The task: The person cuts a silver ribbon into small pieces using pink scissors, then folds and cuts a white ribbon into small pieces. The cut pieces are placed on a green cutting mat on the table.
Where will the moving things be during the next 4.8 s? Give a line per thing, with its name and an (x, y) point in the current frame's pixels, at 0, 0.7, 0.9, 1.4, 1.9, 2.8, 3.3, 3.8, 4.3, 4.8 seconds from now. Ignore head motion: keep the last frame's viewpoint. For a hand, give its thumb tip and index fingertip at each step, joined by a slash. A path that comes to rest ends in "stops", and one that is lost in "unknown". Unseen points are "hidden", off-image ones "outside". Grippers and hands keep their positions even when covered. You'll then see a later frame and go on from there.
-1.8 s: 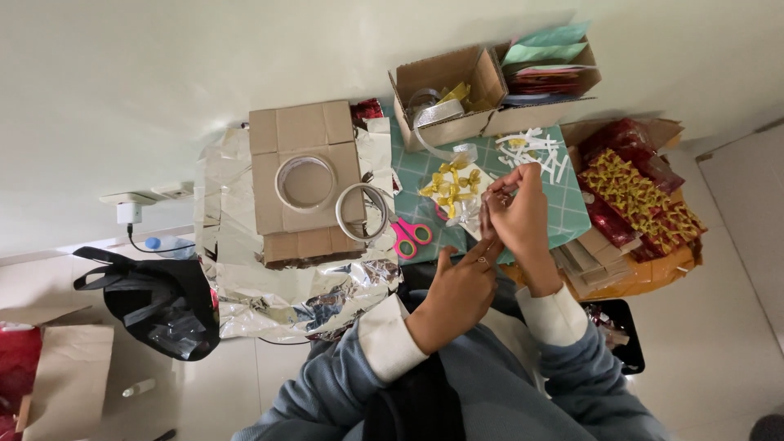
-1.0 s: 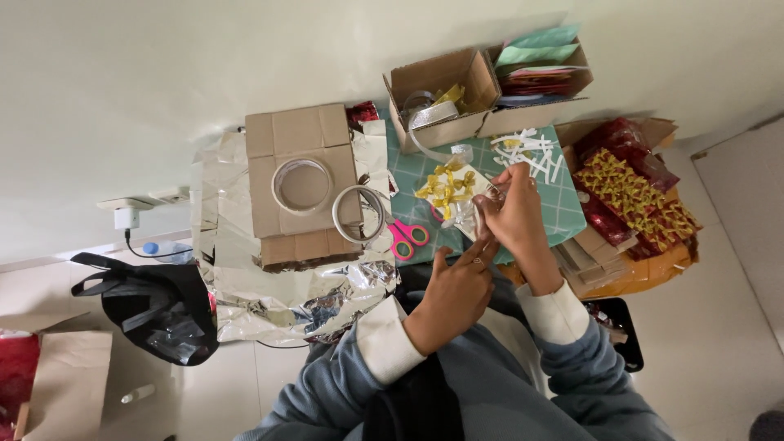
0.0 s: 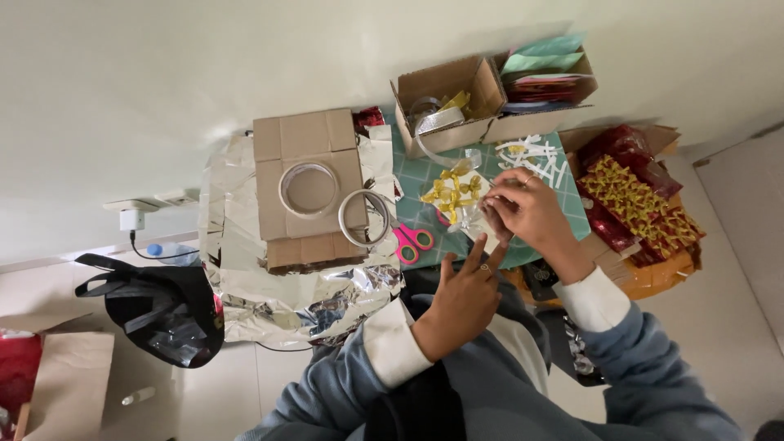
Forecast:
silver ribbon: (434, 121) (434, 121) (434, 121) (434, 121) (434, 121) (434, 121) (447, 119) (463, 125) (489, 200) (469, 179)
left hand: (497, 294)/(492, 277) (496, 291)/(492, 278) (497, 292)/(490, 278) (497, 292)/(491, 277) (496, 291)/(490, 277) (502, 288)/(492, 275) (437, 164)/(458, 143) (430, 120)/(435, 114) (462, 182)/(463, 195) (441, 179)/(473, 181)
right hand: (491, 199)/(489, 196) (490, 199)/(492, 198) (489, 200)/(493, 199) (490, 199)/(491, 195) (488, 203)/(491, 199) (511, 176)/(510, 164) (466, 141)/(454, 141) (486, 128)/(481, 127) (517, 204)/(509, 207) (486, 215)/(489, 203)

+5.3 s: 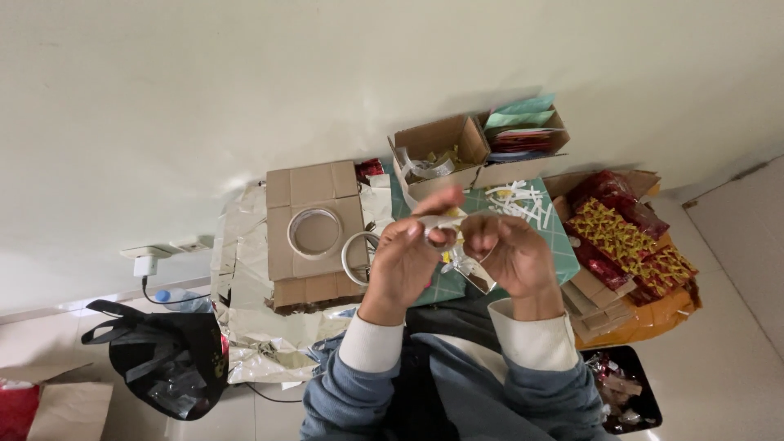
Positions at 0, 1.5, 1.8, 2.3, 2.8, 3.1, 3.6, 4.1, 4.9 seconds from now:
silver ribbon: (443, 224) (478, 243) (449, 223) (461, 223) (461, 227) (463, 225) (468, 234) (464, 242) (452, 237)
left hand: (417, 220)/(439, 232) (426, 221)/(441, 235) (439, 221)/(458, 223) (473, 237)/(458, 226) (462, 237)/(454, 242) (455, 233)/(453, 238) (460, 234)/(463, 240) (465, 247)/(453, 220) (470, 251)/(447, 238)
right hand: (500, 224)/(486, 243) (524, 237)/(508, 255) (495, 226)/(486, 229) (479, 224)/(487, 219) (472, 224)/(484, 224) (469, 228)/(471, 222) (476, 234)/(474, 223) (474, 234)/(472, 228) (480, 242)/(469, 252)

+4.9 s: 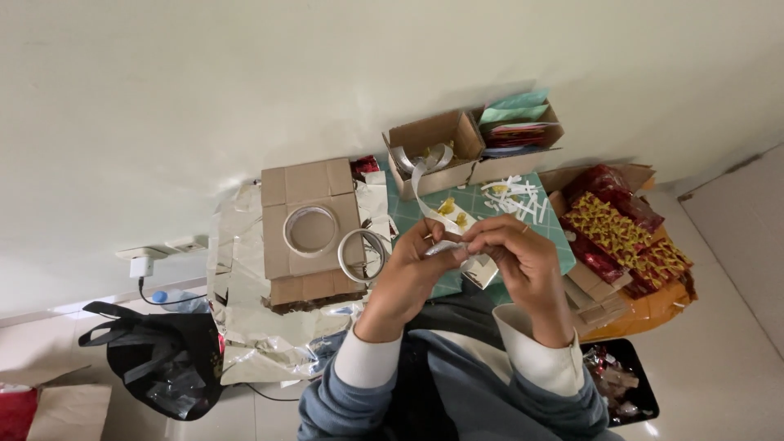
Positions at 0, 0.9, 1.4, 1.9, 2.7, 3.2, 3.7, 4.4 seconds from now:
silver ribbon: (448, 235) (451, 251) (453, 250) (459, 254) (461, 250) (469, 250) (468, 250) (463, 263)
left hand: (467, 248)/(444, 236) (469, 250)/(451, 246) (448, 228)/(432, 224) (429, 234)/(396, 241) (452, 245)/(419, 249) (470, 250)/(461, 227) (459, 275)/(455, 234) (439, 249)/(452, 254)
right hand: (477, 240)/(466, 249) (478, 225)/(481, 233) (457, 244)/(458, 245) (482, 243)/(482, 250) (478, 260)/(471, 265) (472, 257)/(476, 235) (459, 256)/(464, 243) (469, 250)/(468, 248)

